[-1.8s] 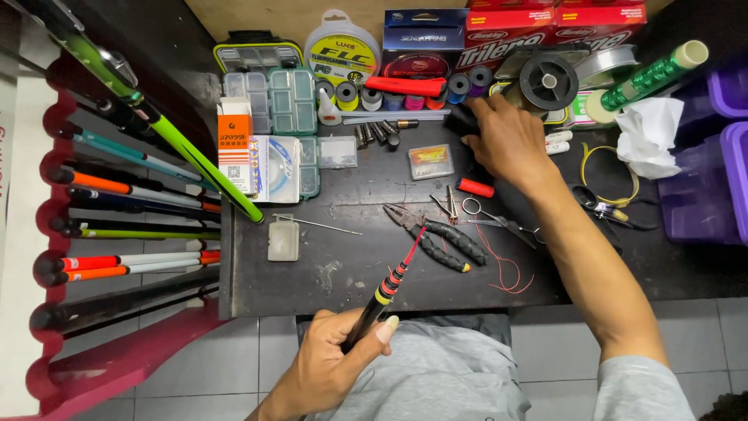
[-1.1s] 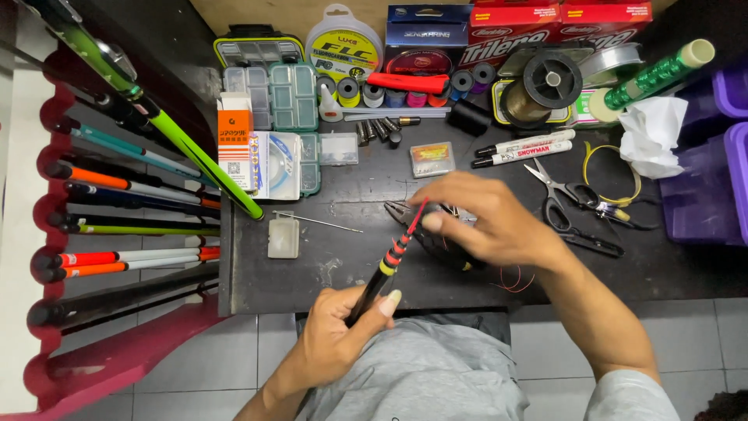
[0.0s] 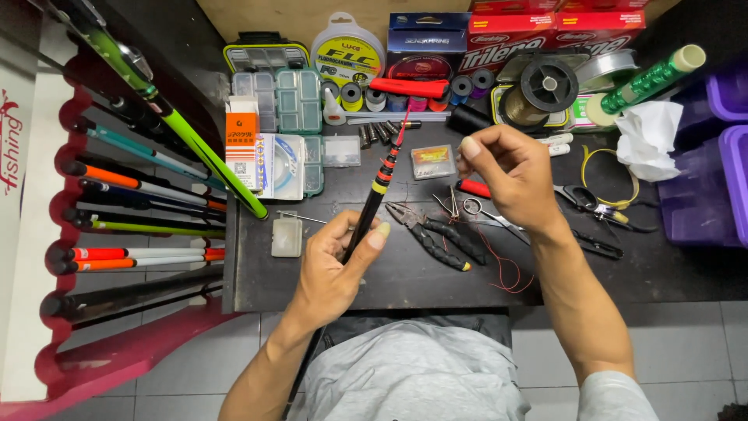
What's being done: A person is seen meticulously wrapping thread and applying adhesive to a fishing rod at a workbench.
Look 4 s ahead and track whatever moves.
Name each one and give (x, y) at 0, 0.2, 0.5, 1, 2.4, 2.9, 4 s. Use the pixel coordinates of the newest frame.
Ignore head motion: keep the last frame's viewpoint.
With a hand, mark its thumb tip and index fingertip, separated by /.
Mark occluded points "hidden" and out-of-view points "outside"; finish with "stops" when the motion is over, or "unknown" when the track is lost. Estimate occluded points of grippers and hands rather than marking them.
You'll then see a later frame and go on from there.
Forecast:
black telescopic fishing rod with red tip: (372, 203) (385, 198) (388, 168) (400, 156) (445, 126) (439, 109) (431, 116)
left hand: (381, 229)/(382, 234) (376, 223)/(397, 205) (385, 191)/(394, 170) (410, 172)/(405, 166) (459, 137)/(433, 104) (450, 128)/(423, 87) (436, 131)/(424, 98)
right hand: (462, 144)/(458, 154) (476, 111)/(473, 121) (497, 84)/(489, 90) (506, 96)/(498, 106) (484, 110)/(481, 118) (461, 110)/(468, 125) (459, 107)/(459, 122)

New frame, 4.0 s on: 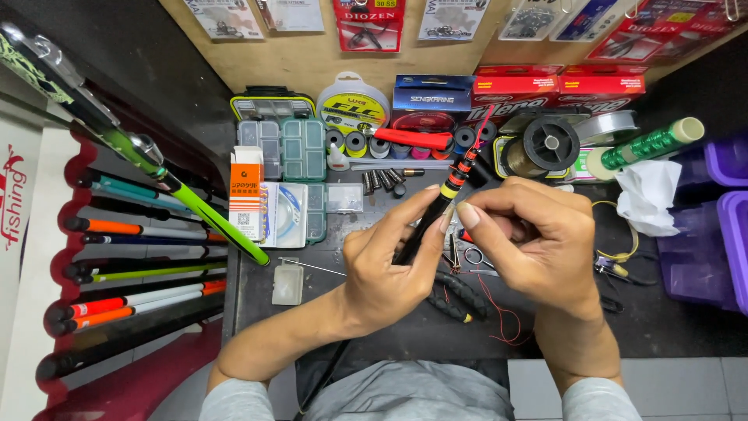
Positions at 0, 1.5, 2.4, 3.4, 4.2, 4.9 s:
black telescopic fishing rod with red tip: (437, 207) (438, 224) (429, 226) stops
left hand: (441, 219)/(431, 191) (429, 202)/(452, 213) (416, 209)/(423, 211) (411, 208)/(418, 210) (413, 209)/(419, 214) (415, 207)/(424, 213)
right hand: (465, 204)/(465, 216) (451, 222)/(453, 216) (442, 220)/(455, 216) (459, 221)/(460, 235) (459, 223)/(456, 231) (455, 223)/(446, 228)

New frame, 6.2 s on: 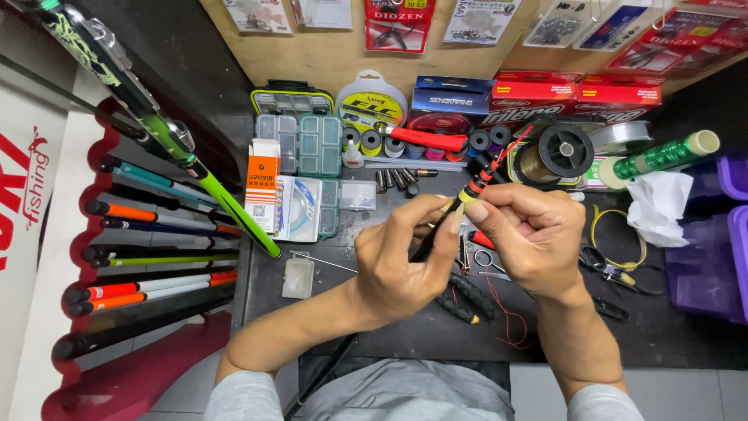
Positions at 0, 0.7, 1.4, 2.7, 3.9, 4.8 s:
left hand: (458, 213)/(445, 197) (463, 216)/(467, 187) (453, 225)/(459, 189) (456, 233)/(471, 206) (462, 240)/(455, 225) (476, 248)/(480, 209)
right hand: (471, 204)/(470, 213) (501, 199)/(498, 213) (516, 212)/(537, 240) (503, 217)/(525, 245) (503, 217)/(521, 245) (500, 220)/(518, 246)

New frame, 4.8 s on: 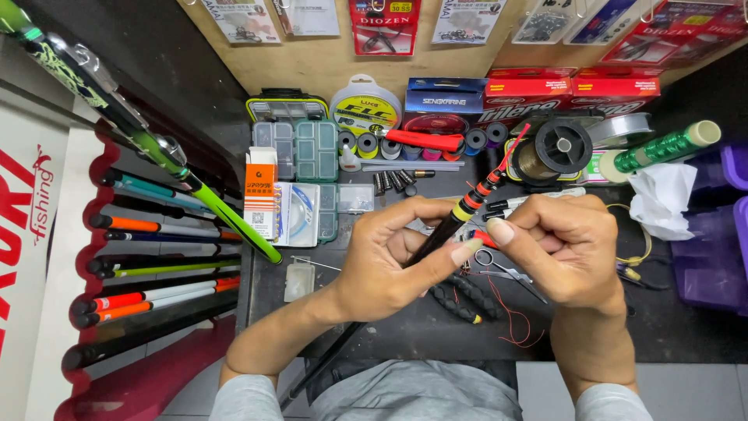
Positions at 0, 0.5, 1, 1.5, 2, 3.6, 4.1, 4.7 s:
black telescopic fishing rod with red tip: (448, 227) (447, 214) (442, 213) (451, 221) (442, 225) (429, 223) (433, 242) (441, 239)
left hand: (467, 253)/(470, 213) (444, 230)/(467, 219) (429, 217)/(459, 225) (463, 252)/(459, 215) (458, 233)/(464, 240) (448, 232)/(440, 258) (447, 245)/(436, 258) (454, 239)/(445, 248)
right hand: (491, 224)/(511, 249) (491, 218)/(511, 245) (493, 215)/(515, 243) (492, 218)/(509, 247) (474, 228)/(494, 261) unknown

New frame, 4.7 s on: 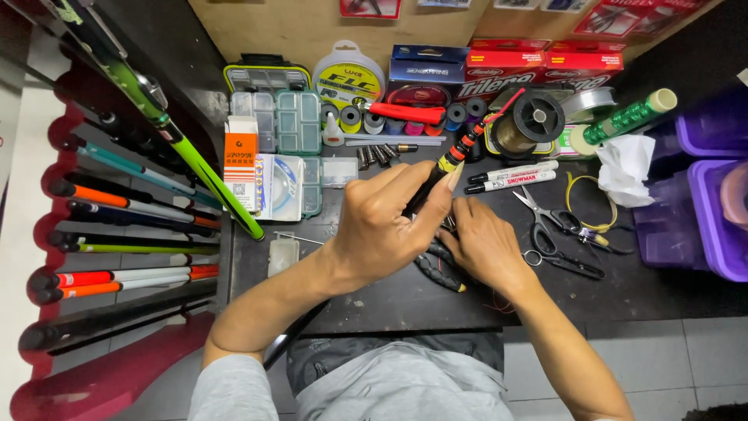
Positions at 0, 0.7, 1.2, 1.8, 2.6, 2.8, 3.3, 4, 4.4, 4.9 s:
black telescopic fishing rod with red tip: (434, 179) (434, 175) (428, 173) (424, 167) (425, 171) (425, 172) (433, 169) (441, 177) (432, 173) (439, 173)
metal nail clipper: (450, 222) (477, 204) (519, 176) (483, 170) (476, 179) (497, 177) (504, 172) (464, 238) stops
left hand: (447, 177)/(437, 189) (447, 173)/(432, 185) (440, 175)/(429, 170) (436, 172)/(422, 163) (433, 175)/(423, 164) (437, 174)/(426, 164) (450, 179)/(422, 90) (447, 183)/(449, 106) (444, 179)/(429, 94) (448, 191)/(426, 134)
right hand: (441, 233)/(456, 217) (457, 220)/(471, 222) (519, 201)/(572, 139) (476, 204)/(538, 158) (473, 207)/(520, 170) (501, 200)/(555, 170) (495, 193)/(521, 147) (478, 205)/(481, 183) (479, 189)/(459, 158) (484, 179)/(504, 210)

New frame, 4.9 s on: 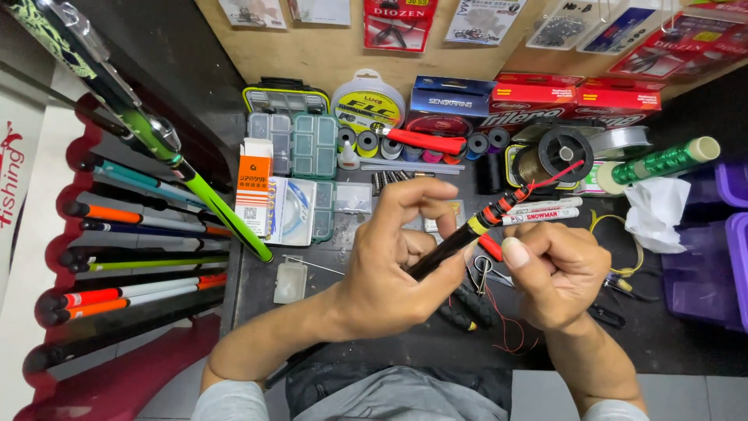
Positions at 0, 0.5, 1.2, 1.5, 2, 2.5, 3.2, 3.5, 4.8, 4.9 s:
black telescopic fishing rod with red tip: (460, 237) (463, 237) (480, 231) (472, 229) (464, 225) (465, 223) (461, 224) (459, 220) (457, 214) (457, 214)
small red lighter: (491, 247) (491, 247) (491, 247) (491, 247) (491, 247) (491, 247) (491, 222) (501, 198) (430, 213) (430, 213)
left hand: (469, 256)/(449, 195) (469, 243)/(454, 212) (473, 242)/(480, 225) (461, 237)/(470, 224) (456, 231)/(457, 219) (455, 230)/(455, 220) (450, 231)/(452, 219) (451, 224)/(450, 214) (445, 224)/(448, 210) (445, 224)/(448, 211)
right hand: (508, 243)/(528, 276) (511, 241)/(533, 275) (525, 243)/(548, 280) (510, 243)/(529, 273) (530, 226)/(529, 198) (493, 274)/(499, 262) (499, 221)/(500, 208) (505, 193)/(506, 180) (459, 253)/(479, 255) (463, 252)/(483, 261)

